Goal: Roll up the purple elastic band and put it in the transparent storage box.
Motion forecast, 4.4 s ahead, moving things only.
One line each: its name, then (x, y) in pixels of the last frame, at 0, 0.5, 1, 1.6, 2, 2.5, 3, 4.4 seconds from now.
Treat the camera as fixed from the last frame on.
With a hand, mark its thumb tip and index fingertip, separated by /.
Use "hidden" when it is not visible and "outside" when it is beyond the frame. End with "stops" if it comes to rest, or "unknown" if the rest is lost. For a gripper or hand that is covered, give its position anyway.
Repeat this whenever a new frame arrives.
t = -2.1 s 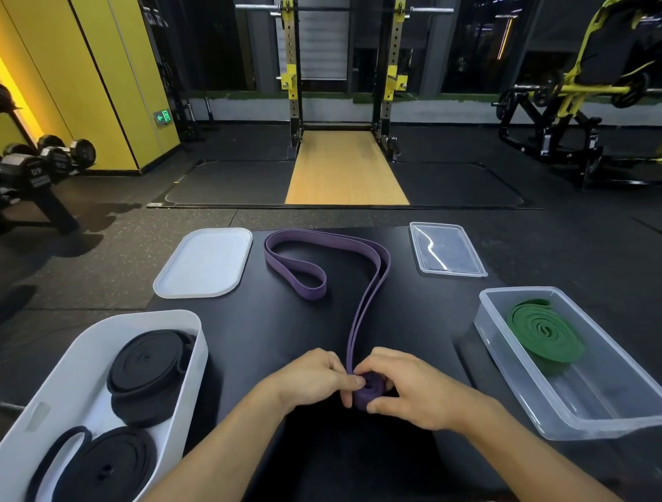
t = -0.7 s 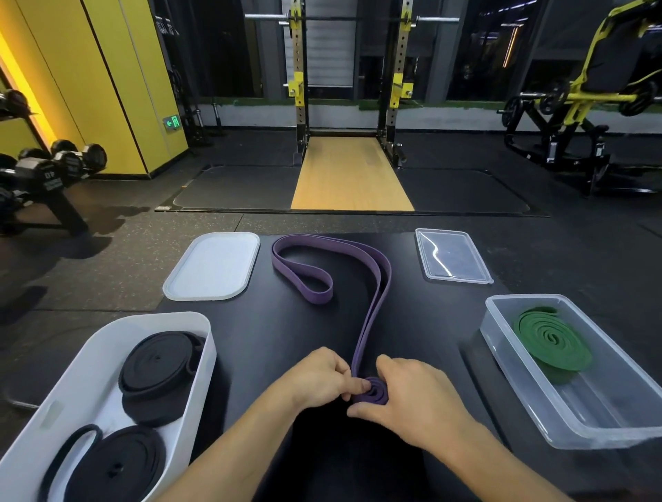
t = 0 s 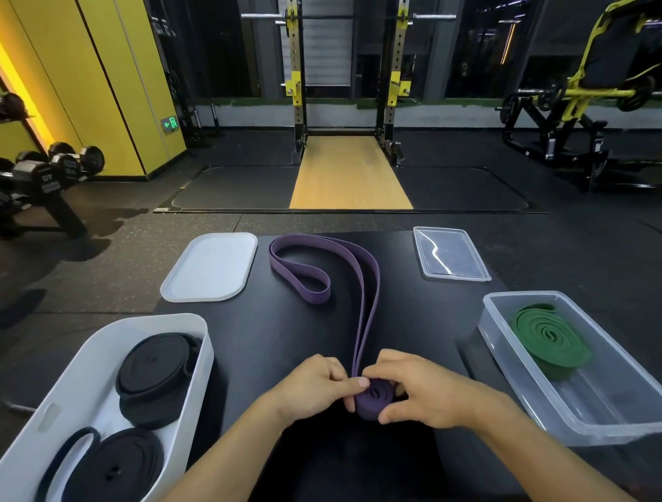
left hand: (370, 380)/(356, 406) (368, 383)/(354, 406) (372, 389)/(345, 403) (373, 389)/(342, 399) (372, 392)/(343, 402) (366, 394)/(344, 405) (368, 390)/(342, 404) (371, 379)/(350, 396)
right hand: (377, 417)/(361, 389) (351, 420)/(378, 393) (365, 424)/(357, 386) (370, 376)/(386, 392) (376, 385)/(374, 394) (365, 409)/(378, 390) (367, 402)/(383, 390) (364, 426)/(363, 386)

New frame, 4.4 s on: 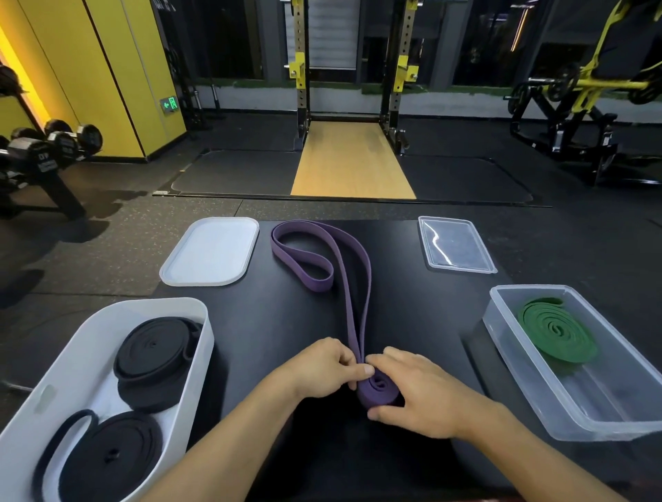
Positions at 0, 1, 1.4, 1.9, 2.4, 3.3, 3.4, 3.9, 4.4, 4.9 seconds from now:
left hand: (373, 369)/(352, 386) (376, 367)/(353, 398) (364, 325)/(347, 354) (307, 294)/(292, 289) (367, 292)/(336, 263) (336, 328)/(317, 290) (354, 361)/(348, 328) (366, 400)/(382, 391) (363, 405)/(378, 397) (363, 408)/(384, 399)
right hand: (366, 416)/(365, 376) (358, 412)/(380, 374) (363, 413)/(372, 375) (365, 407)/(373, 372) (366, 406)/(373, 373) (367, 408)/(372, 373) (366, 408)/(372, 373) (369, 418)/(365, 375) (352, 421)/(357, 373) (369, 418)/(359, 350)

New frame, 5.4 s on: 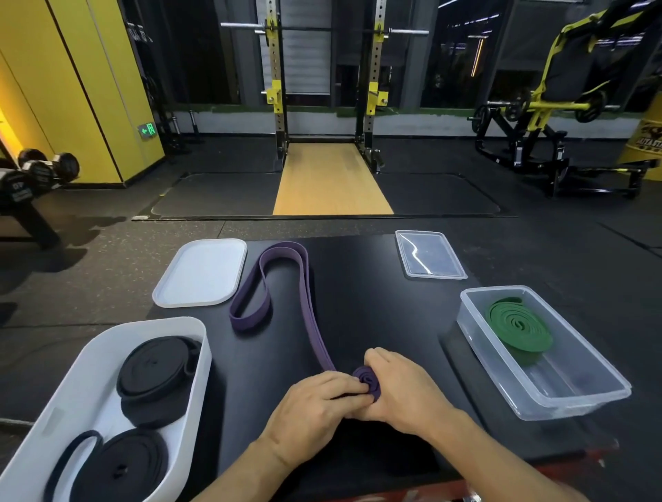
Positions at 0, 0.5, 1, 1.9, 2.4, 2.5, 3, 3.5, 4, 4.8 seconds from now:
purple elastic band: (366, 383) (369, 385) (363, 376) (358, 372) (363, 382) (366, 381) (360, 374) stops
left hand: (354, 403)/(369, 395) (357, 403)/(367, 391) (352, 397)/(369, 386) (352, 398)/(367, 391) (332, 395)/(356, 382) (334, 398)/(359, 384) (338, 412)/(364, 393) (353, 368)/(325, 393) (351, 371)/(325, 397) (340, 357)/(325, 379)
right hand: (344, 413)/(372, 380) (361, 414)/(343, 371) (344, 403)/(369, 368) (338, 409)/(365, 359) (351, 410)/(352, 367) (359, 410)/(345, 361) (339, 401)/(371, 361) (343, 403)/(366, 367) (364, 406)/(342, 358) (349, 406)/(360, 366)

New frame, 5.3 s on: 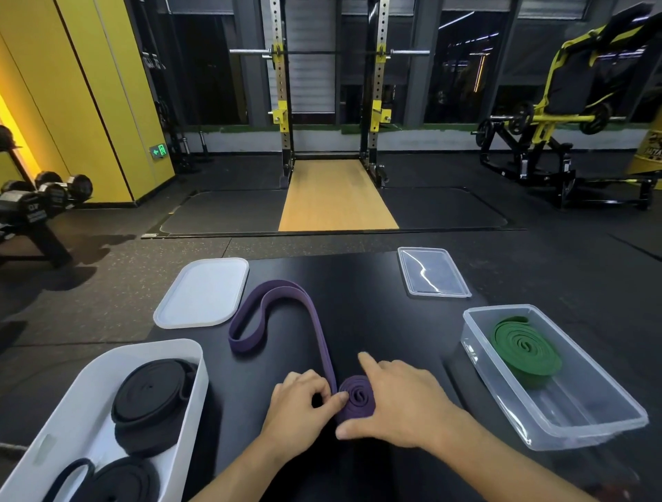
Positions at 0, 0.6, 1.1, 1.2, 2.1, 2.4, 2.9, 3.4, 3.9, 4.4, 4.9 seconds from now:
purple elastic band: (356, 398) (352, 397) (353, 404) (352, 400) (355, 412) (347, 394) (347, 404) (348, 397) (345, 399) (349, 408) (343, 395)
left hand: (345, 391)/(322, 407) (339, 383)/(319, 409) (342, 390)/(317, 418) (343, 389)/(319, 417) (347, 400)/(320, 411) (346, 399)/(319, 411) (333, 382)/(314, 410) (341, 393)/(318, 415) (335, 388)/(314, 409) stops
right hand: (337, 431)/(361, 362) (339, 423)/(367, 385) (359, 429)/(344, 365) (343, 434)/(363, 361) (371, 431)/(337, 377) (322, 423)/(371, 382) (345, 433)/(356, 386) (325, 427)/(356, 348) (329, 424)/(355, 377) (367, 425)/(330, 380) (321, 420)/(363, 379)

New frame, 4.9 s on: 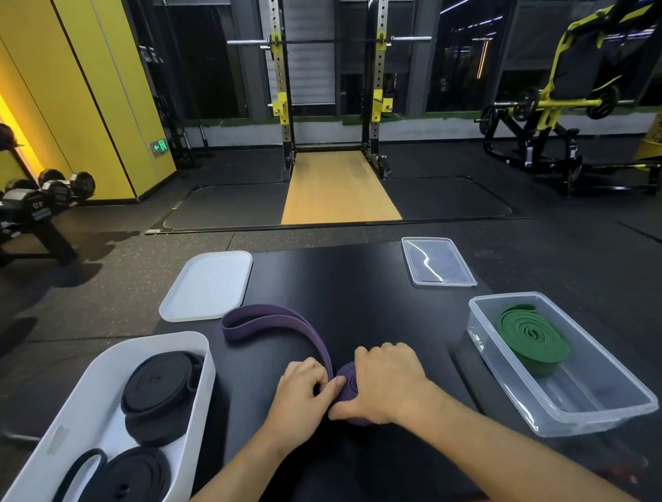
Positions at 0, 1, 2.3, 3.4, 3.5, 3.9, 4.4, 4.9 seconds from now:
right hand: (328, 410)/(369, 368) (326, 408)/(375, 373) (336, 415)/(374, 367) (340, 418)/(370, 359) (354, 425)/(357, 357) (347, 435)/(353, 338) (333, 412)/(368, 361) (373, 418)/(351, 348)

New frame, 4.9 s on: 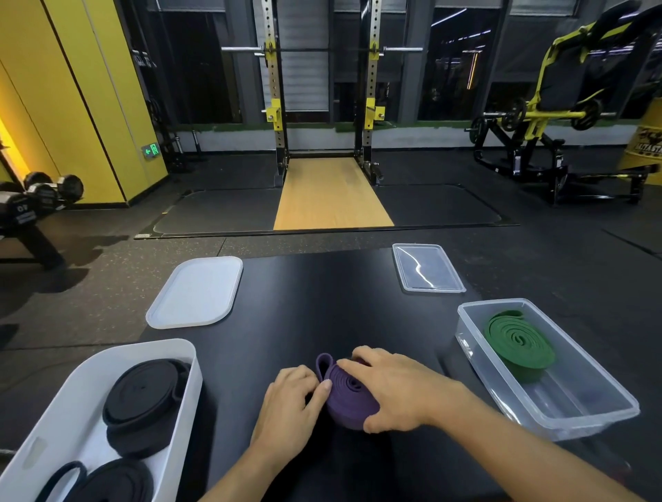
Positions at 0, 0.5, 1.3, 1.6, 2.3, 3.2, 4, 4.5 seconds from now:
purple elastic band: (351, 393) (344, 384) (344, 379) (346, 378) (351, 386) (350, 380) (354, 378) (444, 336)
left hand: (328, 379)/(317, 408) (326, 377)/(312, 403) (328, 375)/(316, 403) (329, 377)/(325, 407) (348, 434)/(337, 346) (357, 428)/(355, 355) (365, 425)/(354, 345) (436, 379)/(423, 340)
right hand: (362, 426)/(341, 354) (322, 407)/(361, 356) (313, 409)/(344, 345) (320, 403)/(342, 345) (356, 419)/(335, 348) (349, 423)/(348, 357) (351, 414)/(350, 354) (442, 368)/(430, 300)

